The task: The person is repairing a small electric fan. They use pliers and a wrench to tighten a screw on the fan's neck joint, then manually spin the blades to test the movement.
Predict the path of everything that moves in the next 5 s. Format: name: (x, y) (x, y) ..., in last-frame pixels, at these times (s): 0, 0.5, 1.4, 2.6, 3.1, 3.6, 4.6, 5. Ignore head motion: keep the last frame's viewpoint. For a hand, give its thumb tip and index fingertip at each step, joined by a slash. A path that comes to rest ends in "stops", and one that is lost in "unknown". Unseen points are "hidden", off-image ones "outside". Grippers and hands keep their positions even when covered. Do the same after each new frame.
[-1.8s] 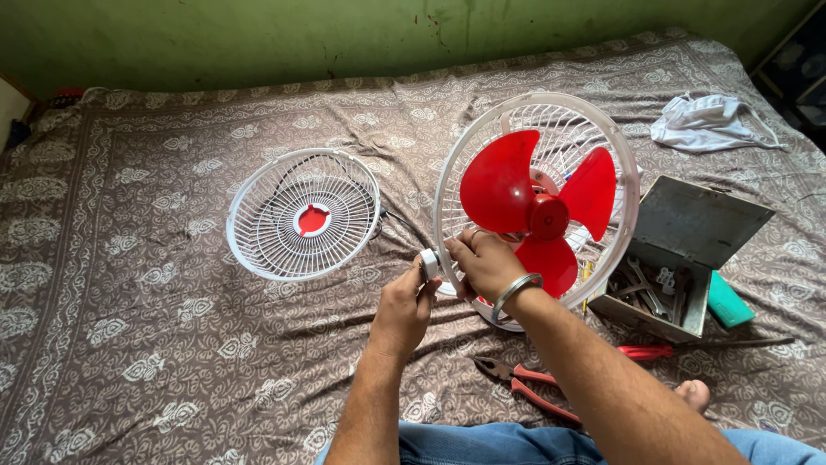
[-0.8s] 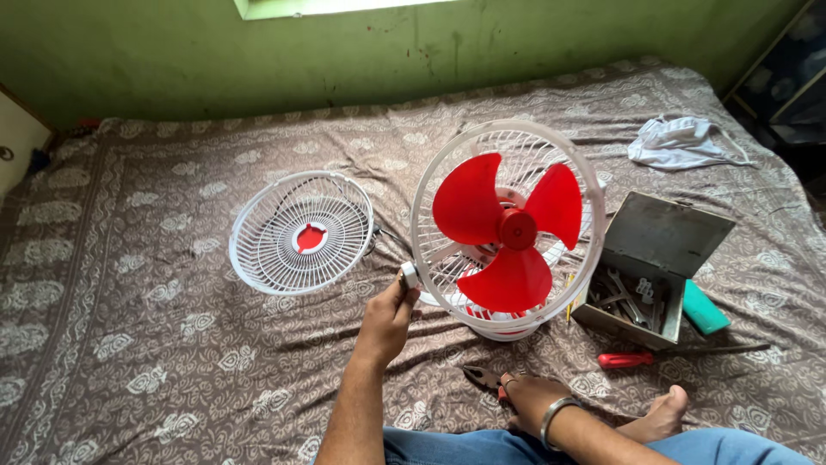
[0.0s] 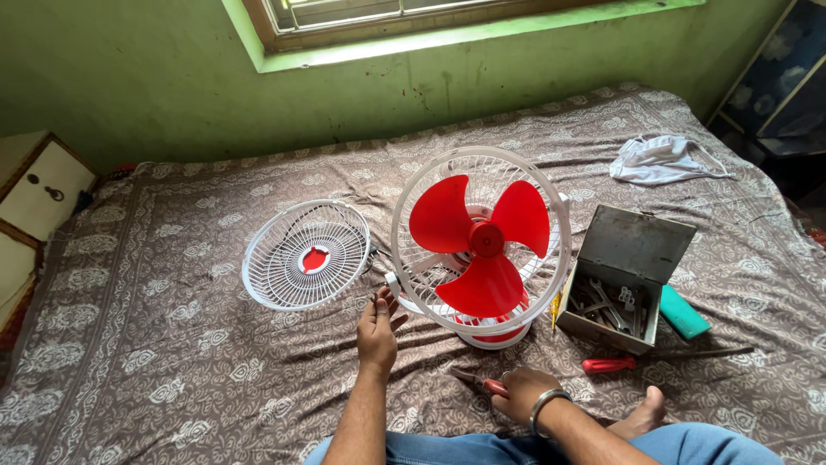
red-handled pliers: (489, 385) (508, 385) (520, 369) (472, 264) (466, 274) (405, 331) (406, 340) (405, 341)
small metal wrench: (376, 304) (373, 324) (367, 344) (370, 290) (364, 300) (381, 309) (419, 330) (420, 322)
left hand: (380, 299)/(388, 286) (377, 326)/(382, 312) (376, 352)/(381, 333) (375, 292)/(367, 280) (370, 304)/(369, 292) (407, 345)/(418, 341) (421, 336)/(428, 330) (415, 335)/(417, 320)
right hand: (497, 403)/(510, 397) (498, 396)/(517, 391) (525, 354)/(512, 364) (490, 296)/(478, 273) (483, 303)/(476, 283) (429, 342)/(421, 348) (426, 345)/(420, 334) (424, 337)/(420, 333)

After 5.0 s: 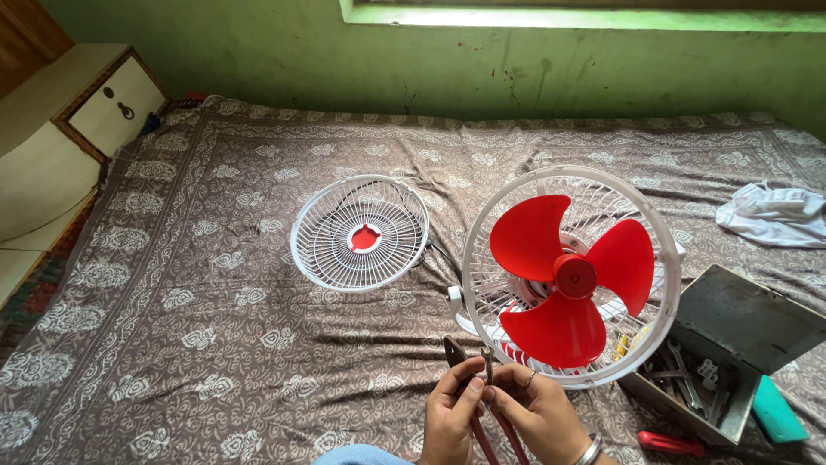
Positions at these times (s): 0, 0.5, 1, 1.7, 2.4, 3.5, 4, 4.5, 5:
white electric fan with red blades: (570, 278) (570, 278) (570, 278) (570, 278) (570, 278) (574, 298) (594, 293) (544, 294) (548, 301)
red-handled pliers: (471, 394) (446, 387) (445, 385) (457, 373) (524, 362) (696, 317) (721, 313) (698, 313) (664, 349)
small metal wrench: (488, 369) (497, 369) (457, 407) (490, 380) (590, 334) (749, 319) (780, 325) (768, 324) (716, 334)
left hand: (478, 382)/(481, 363) (447, 366)/(424, 354) (443, 370)/(435, 331) (458, 373)/(465, 363) (480, 384)/(500, 362) (473, 284)/(485, 311) (501, 306)/(510, 318) (457, 326)/(489, 335) (470, 339)/(499, 341)
right hand: (492, 392)/(486, 383) (498, 387)/(487, 383) (471, 423)/(464, 422) (496, 396)/(481, 394) (597, 353)/(580, 359) (748, 339)/(732, 337) (773, 345)/(760, 345) (760, 346)/(747, 347) (719, 357)/(708, 361)

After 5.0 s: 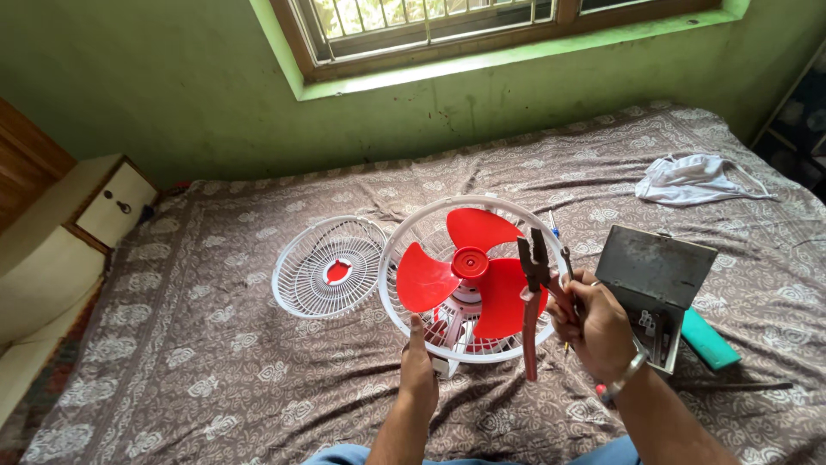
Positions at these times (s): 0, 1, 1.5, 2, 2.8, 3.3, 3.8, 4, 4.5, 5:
white electric fan with red blades: (471, 280) (459, 241) (480, 269) (484, 272) (487, 268) (487, 269) (483, 271) (483, 271) (480, 269) (477, 275)
red-handled pliers: (538, 288) (443, 290) (411, 267) (444, 261) (462, 278) (481, 277) (484, 289) (484, 290) (500, 296) (492, 302)
small metal wrench: (568, 267) (539, 293) (578, 298) (584, 249) (586, 253) (587, 253) (586, 254) (587, 254) (585, 253) (594, 256)
left hand: (413, 321)/(443, 322) (421, 280)/(421, 297) (360, 227)/(382, 242) (412, 236)/(446, 218) (466, 274)/(497, 245) (462, 275)/(501, 251) (467, 287)/(505, 261) (467, 287)/(504, 265) (472, 290)/(514, 272) (450, 298)/(472, 295)
right hand: (574, 283)/(567, 288) (537, 305)/(531, 298) (527, 301)/(539, 302) (556, 279)/(558, 266) (556, 280)/(559, 265) (555, 281)/(558, 268) (554, 282)/(555, 270) (555, 282)/(554, 270) (556, 282)/(554, 269) (567, 269)/(584, 269)

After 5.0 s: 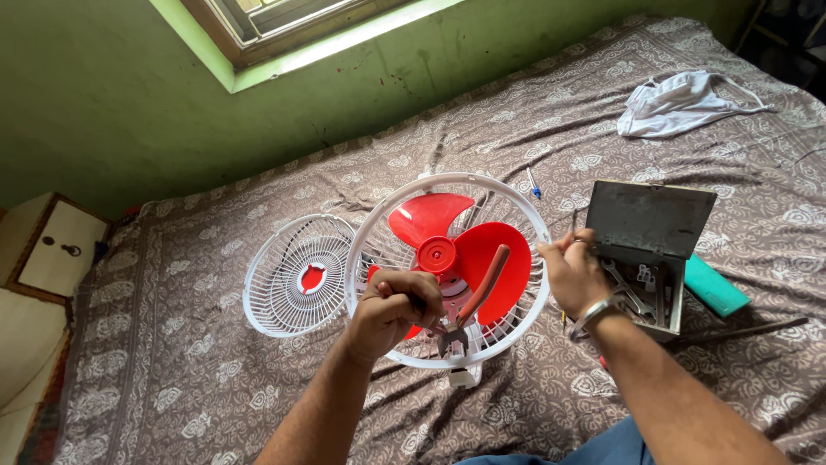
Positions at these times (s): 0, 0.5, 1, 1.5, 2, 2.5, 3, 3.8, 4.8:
white electric fan with red blades: (448, 270) (448, 270) (448, 270) (448, 270) (448, 270) (448, 270) (448, 270) (424, 262) (401, 269)
red-handled pliers: (461, 314) (451, 325) (442, 328) (422, 328) (415, 327) (410, 332) (389, 330) (403, 321) (420, 315)
small metal wrench: (573, 227) (551, 276) (562, 306) (541, 351) (519, 363) (523, 367) (614, 241) (554, 225) hidden
left hand: (412, 316)/(436, 310) (416, 319)/(438, 312) (411, 344)/(442, 344) (394, 345)/(437, 338) (397, 341)/(417, 346) (386, 354)/(430, 303) (393, 357)/(432, 325) (425, 354)/(447, 304) (430, 337)/(451, 278)
right hand: (545, 246)/(564, 242) (489, 302)/(529, 300) (482, 317)/(526, 323) (468, 336)/(508, 347) (457, 335)/(488, 343) (458, 339)/(494, 347) (567, 257)/(588, 261) (523, 247)/(539, 236) (486, 347)/(488, 293)

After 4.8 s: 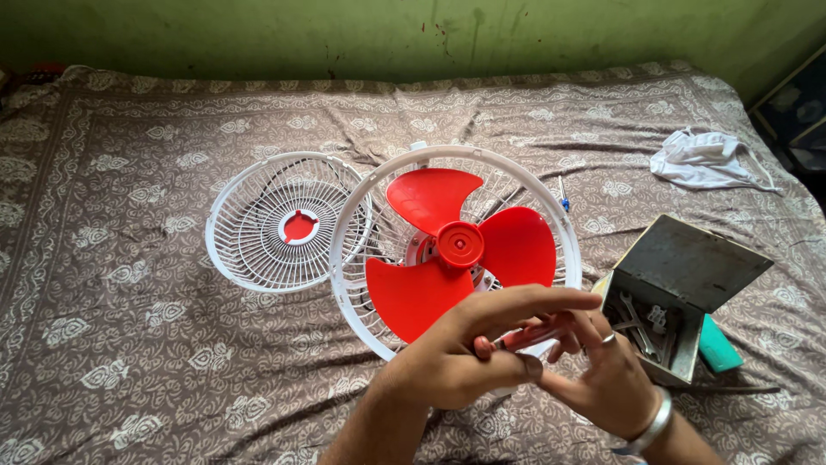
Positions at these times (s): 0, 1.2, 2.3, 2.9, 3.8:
left hand: (525, 371)/(583, 306) (542, 347)/(570, 323) (554, 345)/(567, 325) (556, 346)/(571, 319) (561, 351)/(571, 326)
right hand: (528, 373)/(546, 312) (545, 361)/(568, 318) (559, 403)/(542, 382) (550, 395)/(548, 379) (548, 393)/(543, 377)

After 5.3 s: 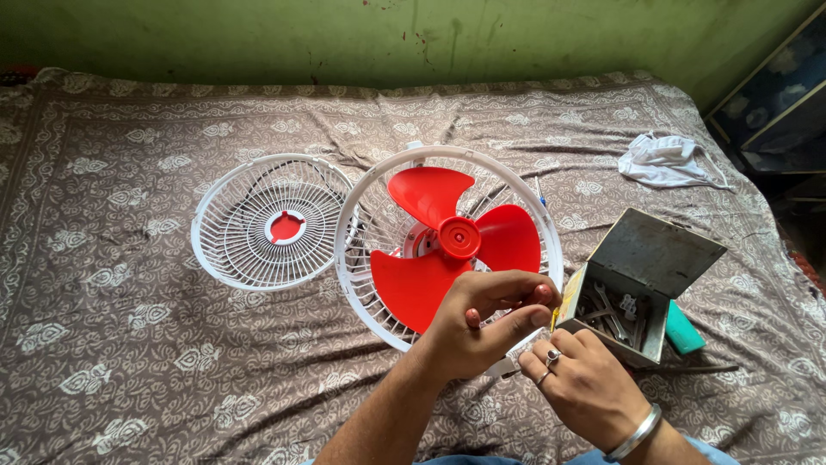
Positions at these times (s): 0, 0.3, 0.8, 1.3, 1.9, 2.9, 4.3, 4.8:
red-handled pliers: (505, 307) (506, 306) (502, 306) (503, 305) (531, 319) (528, 316) (520, 312) (520, 311)
left hand: (544, 317)/(553, 295) (545, 318)/(553, 294) (543, 319)/(550, 290) (541, 316)/(555, 290) (567, 332)/(579, 310) (564, 320)/(568, 308) (557, 319)/(564, 305) (557, 323)/(563, 303)
right hand: (541, 375)/(527, 359) (536, 371)/(523, 359) (526, 370)/(523, 365) (530, 375)/(525, 365) (538, 375)/(518, 359) (537, 378)/(532, 370) (525, 387)/(538, 378) (528, 385)/(536, 376)

